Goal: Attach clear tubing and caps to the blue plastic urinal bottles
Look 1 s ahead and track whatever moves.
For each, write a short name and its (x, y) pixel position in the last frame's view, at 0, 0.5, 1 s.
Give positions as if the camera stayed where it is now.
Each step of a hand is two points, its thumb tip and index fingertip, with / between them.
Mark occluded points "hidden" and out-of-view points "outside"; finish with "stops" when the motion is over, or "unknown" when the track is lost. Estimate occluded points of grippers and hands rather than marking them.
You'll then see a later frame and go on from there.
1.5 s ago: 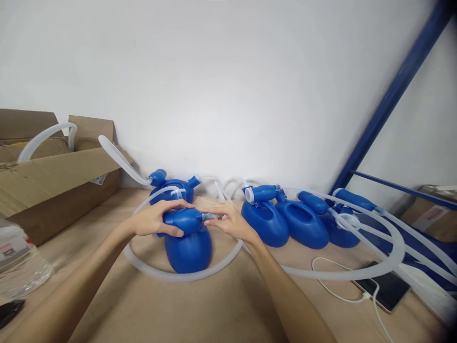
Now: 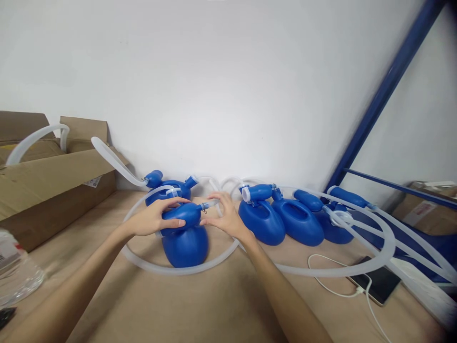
left hand: (186, 222)/(190, 202) (192, 204)/(190, 201) (193, 235)/(198, 229)
right hand: (199, 219)/(208, 200) (176, 244)/(185, 209) (185, 236)/(186, 211)

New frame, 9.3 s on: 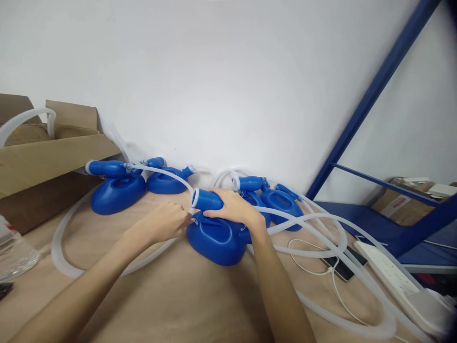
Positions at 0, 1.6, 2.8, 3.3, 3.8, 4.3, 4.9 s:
blue urinal funnel with handle: (209, 200) (226, 191) (196, 198) (171, 189) (160, 177) (171, 190) (173, 189)
clear tubing with screw cap: (343, 257) (343, 257) (343, 257) (318, 300) (330, 271) (339, 265) (352, 245)
white plastic cap with tether: (195, 198) (150, 233) hidden (154, 223) stops
left hand: (191, 219)/(186, 225) (150, 236)/(153, 229) (194, 203)/(190, 179) (170, 191)/(163, 169) (158, 172)/(150, 165) (168, 177)/(165, 172) (178, 185)/(160, 176)
right hand: (204, 213)/(205, 193) (221, 201)/(226, 181) (197, 224)/(195, 181) (216, 181)/(212, 188) (221, 180)/(217, 180) (195, 203)/(209, 194) (240, 195)/(262, 201)

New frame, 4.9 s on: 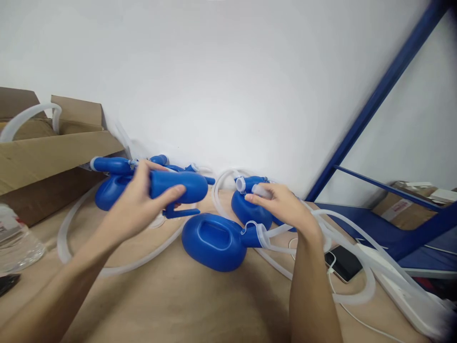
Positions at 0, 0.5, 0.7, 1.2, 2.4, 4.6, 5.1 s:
blue plastic urinal bottle: (214, 243) (228, 237) (226, 238) (217, 244) (208, 242) hidden (207, 242)
blue urinal funnel with handle: (179, 187) (220, 204) (220, 204) (209, 209) (201, 207) hidden hidden
clear tubing with screw cap: (353, 248) (360, 288) (360, 286) (354, 283) (371, 235) outside (6, 114)
left hand: (184, 184)/(165, 173) (224, 232)/(211, 199) (219, 224)/(205, 189) (221, 226)/(219, 209) (214, 225)/(211, 212) unknown
right hand: (243, 195)/(265, 201) (238, 228)/(244, 228) (238, 233)/(238, 228) (238, 229)/(249, 227) (265, 239)/(242, 223) (92, 212)/(78, 218) (183, 200)/(165, 199)

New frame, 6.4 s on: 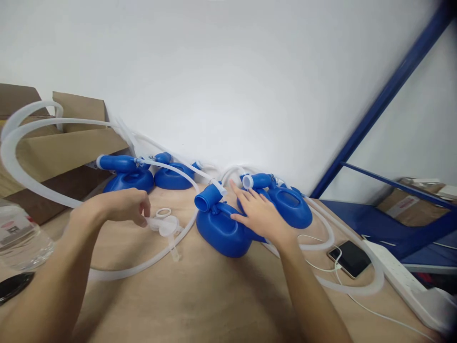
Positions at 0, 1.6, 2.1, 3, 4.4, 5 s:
blue plastic urinal bottle: (224, 232) hidden (227, 228) (228, 229) (243, 232) (241, 237)
blue urinal funnel with handle: (209, 197) hidden (209, 193) (209, 194) (223, 197) (222, 196)
clear tubing with screw cap: (10, 152) (104, 208) stops
white plastic ring: hidden (262, 228) (262, 228) (263, 225) (169, 202) (177, 218)
right hand: (233, 212)/(230, 184) (259, 227)/(266, 241) (257, 222)/(266, 237) (258, 223)/(268, 238) (160, 209)/(171, 208) (220, 206)/(234, 181)

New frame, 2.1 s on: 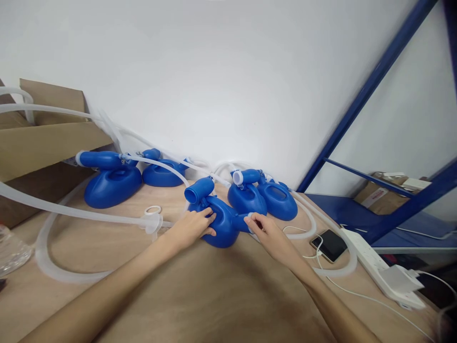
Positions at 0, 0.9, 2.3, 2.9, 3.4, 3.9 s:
blue plastic urinal bottle: (218, 223) (219, 224) (233, 226) (231, 231) (232, 231) (322, 189)
blue urinal funnel with handle: (200, 190) (200, 190) (214, 192) (212, 192) (210, 196) (322, 148)
white plastic ring: (251, 221) (252, 218) (158, 199) (167, 215) stops
left hand: (215, 232)/(214, 217) (217, 232)/(216, 219) (219, 240)/(228, 223) (226, 248)/(225, 221) (224, 246)/(225, 222) (217, 237)/(228, 222)
right hand: (246, 215)/(255, 229) (247, 216)/(257, 229) (148, 206)/(161, 205) (210, 201)/(224, 177) (216, 205)/(216, 180) (314, 165)/(334, 131)

